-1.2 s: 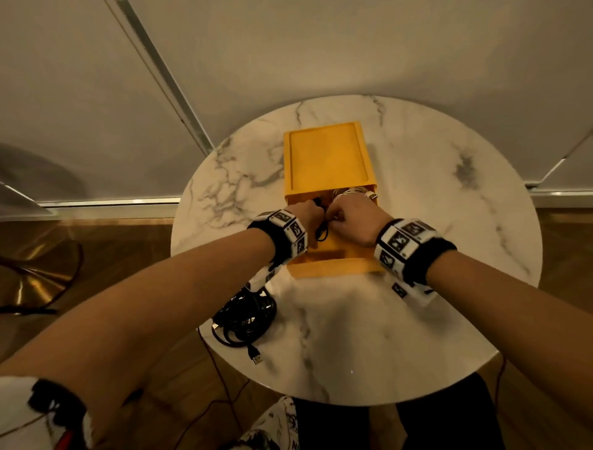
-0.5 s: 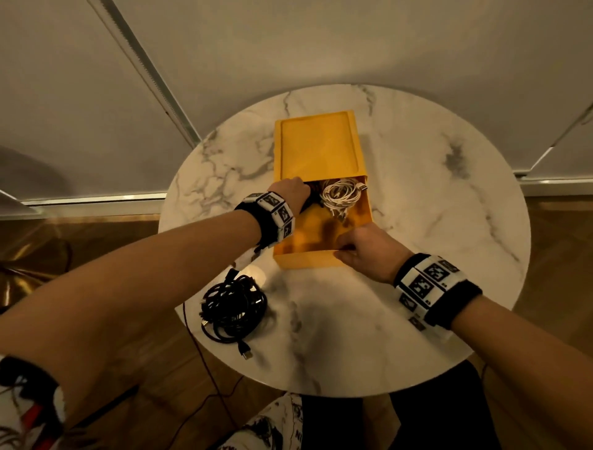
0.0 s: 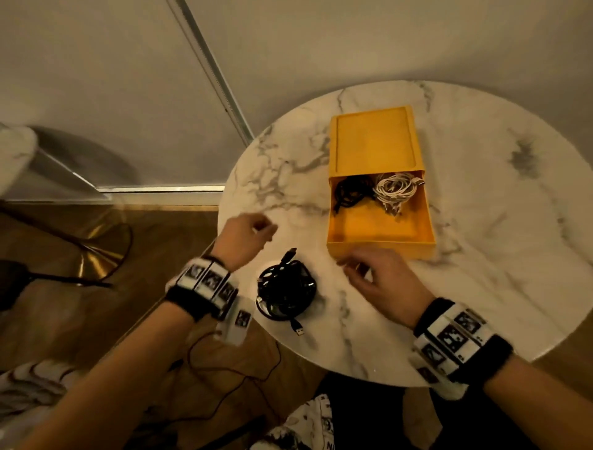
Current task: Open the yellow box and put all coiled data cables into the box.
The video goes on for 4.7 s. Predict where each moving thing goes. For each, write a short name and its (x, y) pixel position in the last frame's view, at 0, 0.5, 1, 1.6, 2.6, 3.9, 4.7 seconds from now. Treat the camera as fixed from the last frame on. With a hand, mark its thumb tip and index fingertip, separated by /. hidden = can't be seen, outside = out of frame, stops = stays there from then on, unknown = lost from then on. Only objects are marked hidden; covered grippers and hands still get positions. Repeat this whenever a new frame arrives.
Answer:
yellow box with sliding drawer: (378, 181) (378, 181) (378, 181) (378, 181) (378, 181) (378, 181) (378, 203)
large coiled black cable: (286, 289) (288, 292) (287, 296) (299, 306) (374, 196) (378, 247) (367, 252)
left hand: (274, 225)/(273, 233) (277, 292)/(276, 264) (284, 284)/(263, 271) (306, 297)/(292, 289) (363, 189)/(356, 171) (383, 240)/(389, 233) (368, 197)/(359, 174)
right hand: (344, 267)/(336, 264) (294, 308)/(280, 257) (305, 304)/(300, 271) (310, 321)/(315, 288) (382, 200)/(380, 185) (396, 269)/(396, 231) (398, 269)/(388, 263)

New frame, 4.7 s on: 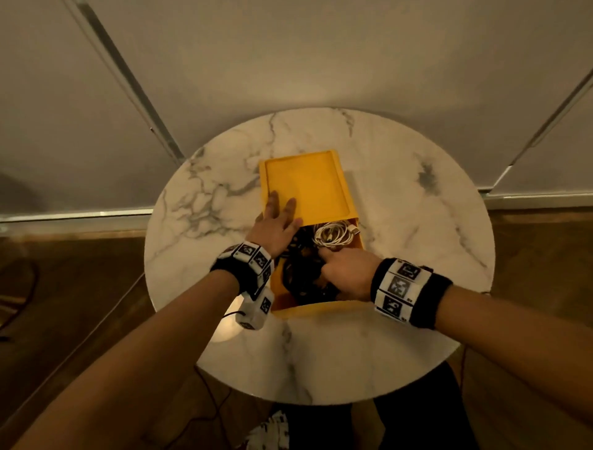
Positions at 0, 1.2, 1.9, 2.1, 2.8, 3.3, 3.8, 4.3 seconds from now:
yellow box with sliding drawer: (310, 225) (316, 237) (311, 228) (312, 227) (309, 208) (308, 201) (310, 190) (310, 178)
left hand: (300, 219)/(291, 198) (295, 232)/(295, 209) (289, 270)/(265, 210) (287, 313)/(266, 231) (278, 275)/(265, 208) (279, 260)/(264, 212) (282, 243)/(277, 191) (282, 212)/(274, 199)
right hand: (332, 289)/(323, 283) (314, 301)/(326, 337) (362, 298)/(364, 273) (373, 309)/(366, 223) (351, 282)/(340, 202) (341, 260)/(341, 205) (331, 240)/(353, 183) (339, 206)/(348, 190)

